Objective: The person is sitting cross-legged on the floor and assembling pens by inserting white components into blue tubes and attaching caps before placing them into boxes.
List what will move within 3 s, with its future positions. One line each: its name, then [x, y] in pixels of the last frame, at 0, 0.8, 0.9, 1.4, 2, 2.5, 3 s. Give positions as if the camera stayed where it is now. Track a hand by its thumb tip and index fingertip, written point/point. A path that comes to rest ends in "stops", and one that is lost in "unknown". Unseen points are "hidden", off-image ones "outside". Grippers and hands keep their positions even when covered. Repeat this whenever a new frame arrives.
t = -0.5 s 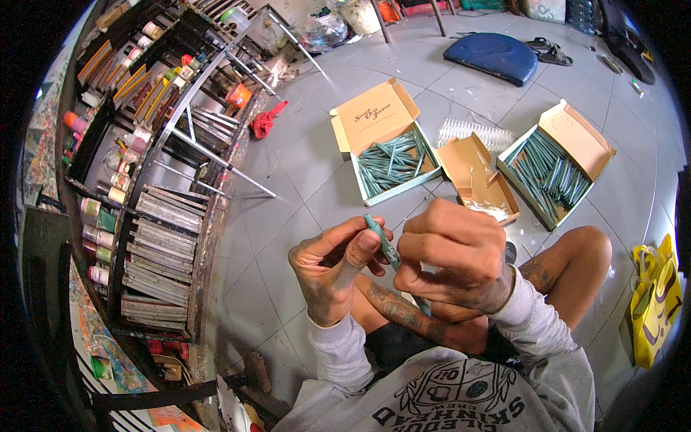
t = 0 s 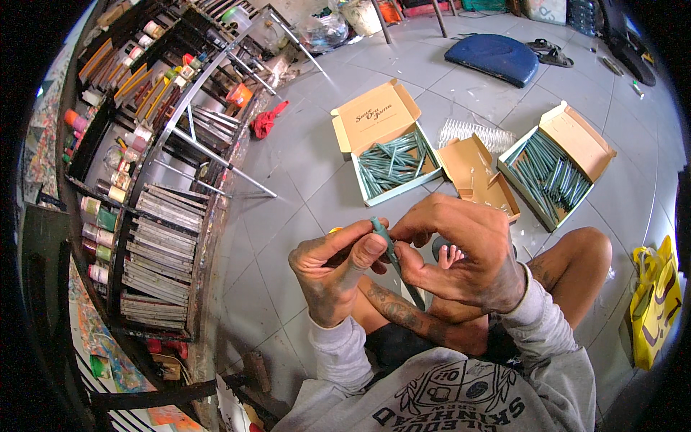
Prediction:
teal pen: [397, 265] [396, 267] [395, 268] [393, 272] [389, 277] [382, 269] [374, 259]
left hand: [376, 240]/[372, 219] [374, 237]/[375, 220] [375, 239]/[374, 222] [377, 239]/[372, 223] [371, 240]/[367, 225] [352, 227]/[361, 212] [336, 218]/[351, 205]
right hand: [409, 246]/[406, 231] [413, 249]/[409, 232] [409, 250]/[407, 231] [403, 250]/[401, 242] [383, 268]/[397, 252] [385, 279]/[397, 270] [397, 284]/[399, 280]

